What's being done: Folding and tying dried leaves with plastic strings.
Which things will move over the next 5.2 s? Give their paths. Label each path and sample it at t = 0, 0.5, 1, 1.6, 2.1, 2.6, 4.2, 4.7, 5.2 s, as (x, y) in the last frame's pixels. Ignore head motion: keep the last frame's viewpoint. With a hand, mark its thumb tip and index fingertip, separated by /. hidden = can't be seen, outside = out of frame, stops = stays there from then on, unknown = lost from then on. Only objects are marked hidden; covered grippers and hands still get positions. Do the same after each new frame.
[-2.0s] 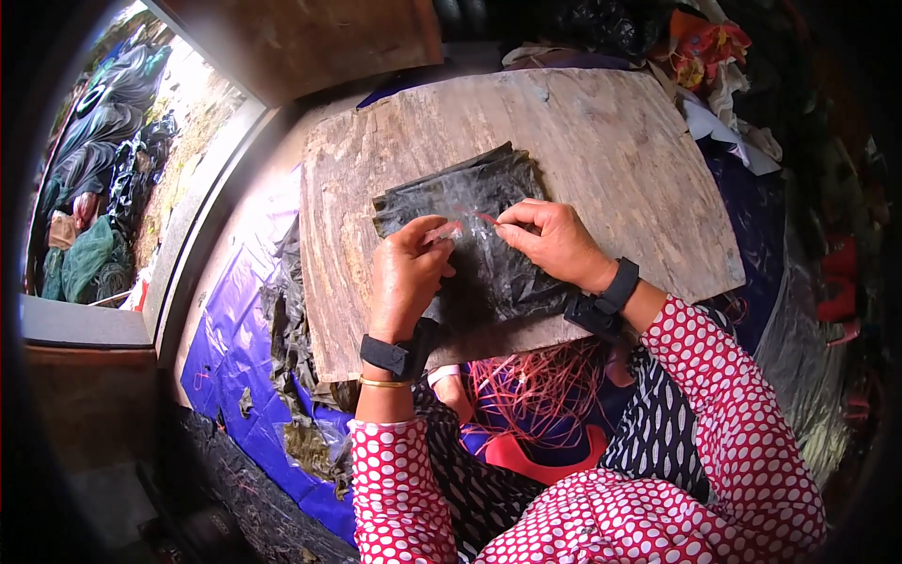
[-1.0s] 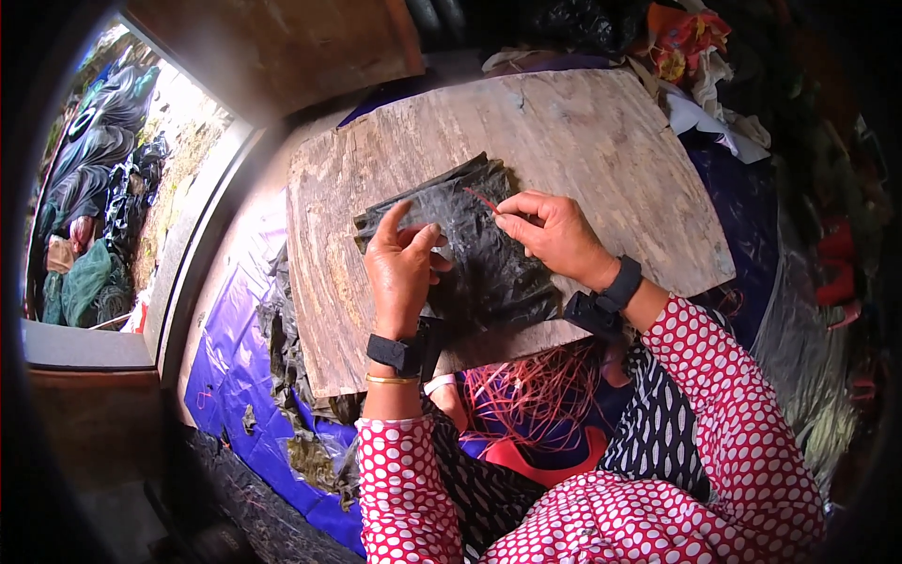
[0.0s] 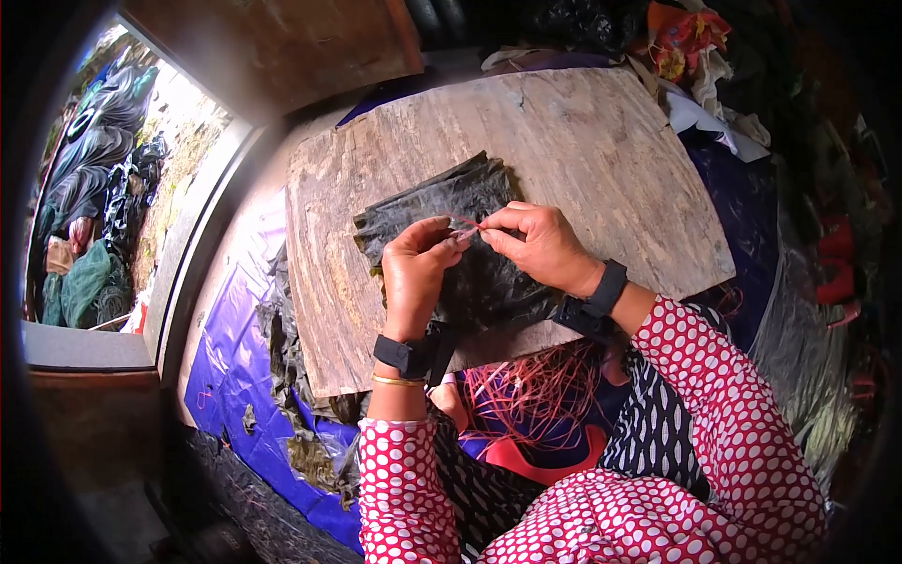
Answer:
thin red plastic string: (474, 228) (470, 226) (454, 226) (543, 215) (583, 221) hidden hidden hidden hidden
left hand: (448, 233)/(450, 220) (460, 240)/(465, 233) (441, 240)/(445, 233) (346, 255)/(344, 239) (400, 270)/(390, 250) (449, 265)/(453, 246) (390, 302)/(391, 281) (543, 379)/(548, 360) (508, 377)/(508, 370)
right hand: (489, 237)/(487, 228) (481, 241)/(478, 234) (487, 239)/(486, 234) (568, 195)/(568, 194) (693, 195)/(678, 196) (586, 430)/(586, 434) (571, 372)/(575, 367) (579, 385)/(574, 379) (603, 367)/(600, 366)

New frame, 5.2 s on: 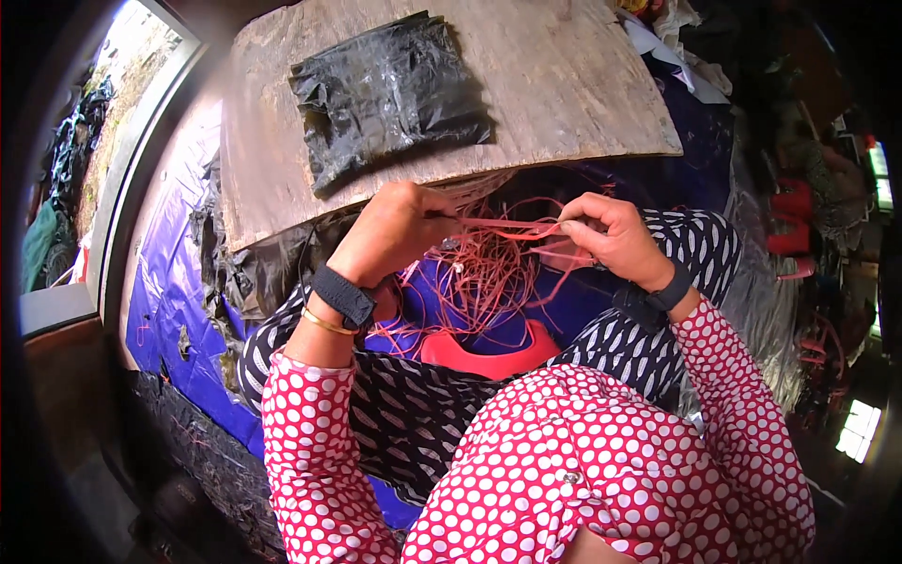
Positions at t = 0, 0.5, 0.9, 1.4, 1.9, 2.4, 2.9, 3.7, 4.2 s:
wide red plastic string: (514, 227) (536, 265) (519, 205) (487, 187) (454, 184) (442, 165) (436, 165) (436, 157) (508, 114)
left hand: (450, 228)/(451, 221) (438, 233)/(446, 203) (469, 232)/(475, 237) (471, 248)/(466, 246) (434, 189)/(436, 209) (326, 208)/(329, 223) (313, 215)/(306, 234) (282, 206)/(276, 221) (274, 199)/(272, 205)
right hand: (568, 224)/(564, 223) (574, 250)/(570, 238) (559, 206)/(552, 200) (491, 247)/(477, 186) (467, 198)/(445, 165) (552, 137)/(558, 148) (553, 133)/(569, 140) (538, 106)/(550, 112) (548, 100)/(563, 108)

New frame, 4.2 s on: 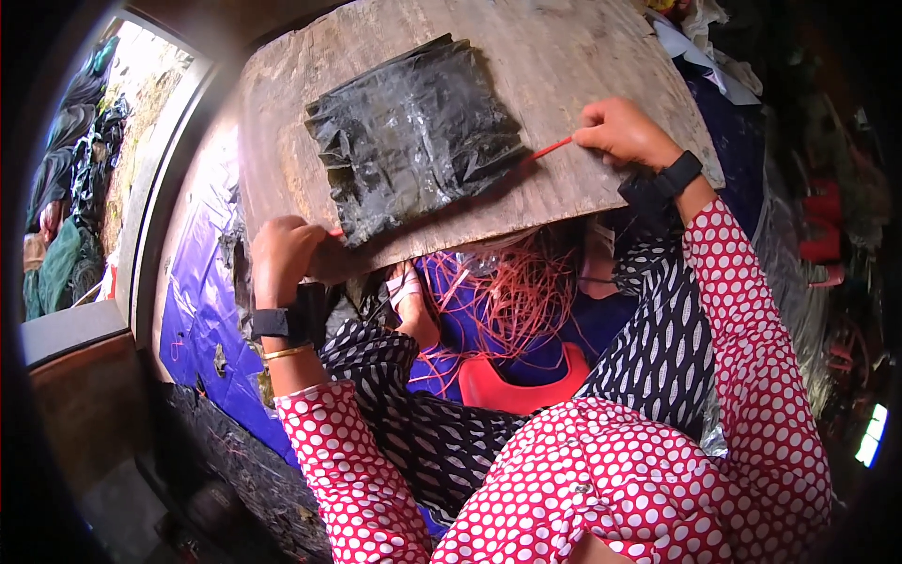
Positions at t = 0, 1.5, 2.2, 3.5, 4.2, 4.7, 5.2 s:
stack of folded dark dried leaves: (416, 141) (416, 141) (416, 141) (518, 137) (512, 139) (504, 150) (543, 158)
wide red plastic string: (536, 155) (503, 65) (436, 70) (492, 141) (422, 86) (399, 74) (404, 190)
left hand: (307, 242)/(306, 247) (288, 143)/(306, 117) (337, 125)/(337, 123) (460, 155)/(462, 152) (419, 109)/(405, 99) (399, 93)/(389, 97) (353, 163)/(339, 149)
right hand: (575, 136)/(590, 144) (534, 28)/(489, 32) (443, 78)/(445, 78) (577, 82)/(571, 77) (531, 68)/(522, 67) (505, 61)/(500, 63) (615, 88)/(615, 84)

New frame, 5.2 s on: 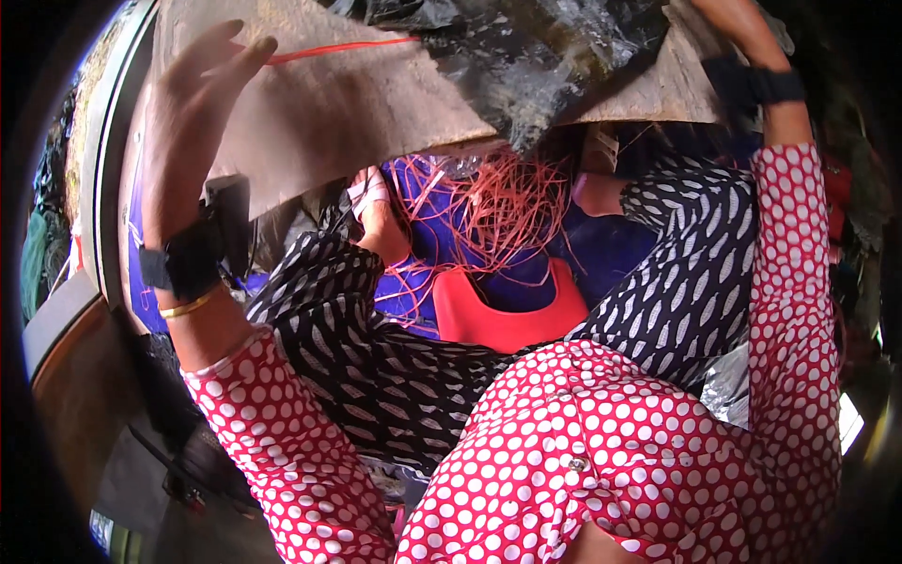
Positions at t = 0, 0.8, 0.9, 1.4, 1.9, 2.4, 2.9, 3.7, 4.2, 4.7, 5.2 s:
stack of folded dark dried leaves: (543, 42) (543, 42) (543, 42) (543, 42) (543, 42) (543, 42) (543, 42) (543, 42) (543, 42) outside outside
wide red plastic string: (345, 48) (345, 48) (345, 48) (345, 48) (345, 48) (345, 48) (345, 48) (345, 48) (345, 48) (310, 82) (491, 22)
long red plastic string: hidden hidden hidden hidden (430, 275) (499, 207) (619, 222) outside hidden hidden hidden
left hand: (253, 47)/(242, 35) (335, 168)/(340, 171) (356, 165)/(362, 167) (379, 195)/(389, 195) (333, 221)/(341, 215) (274, 294)/(274, 280) (367, 299)/(310, 173) (179, 74)/(217, 81) (432, 98)/(405, 104) (552, 116)/(525, 66) (342, 68)/(335, 69)
right hand: outside (508, 263)/(501, 249) (511, 258)/(504, 243) (509, 249)/(509, 238) (467, 292)/(449, 276) (526, 202)/(527, 200) (655, 231)/(634, 219) (707, 45)/(689, 44) outside outside (515, 0)/outside

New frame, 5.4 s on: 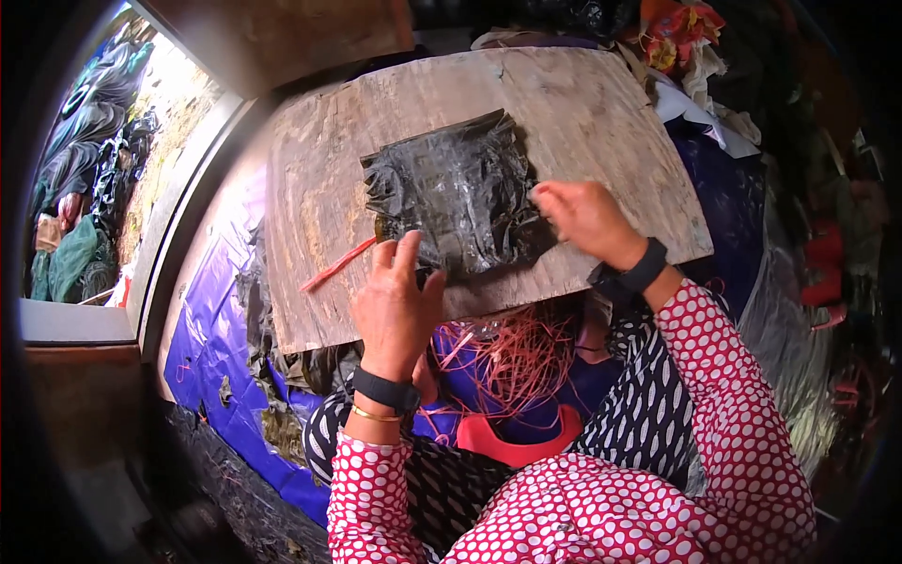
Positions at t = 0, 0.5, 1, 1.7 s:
wide red plastic string: (345, 261) (662, 164) (628, 362) (484, 315)
left hand: (436, 277)/(419, 237) (420, 280)/(410, 249) (462, 279)/(465, 271) (453, 323)/(459, 294)
right hand: (539, 198)/(534, 196) (800, 180)/(786, 162) (499, 456)/(492, 451) (511, 318)/(501, 319)

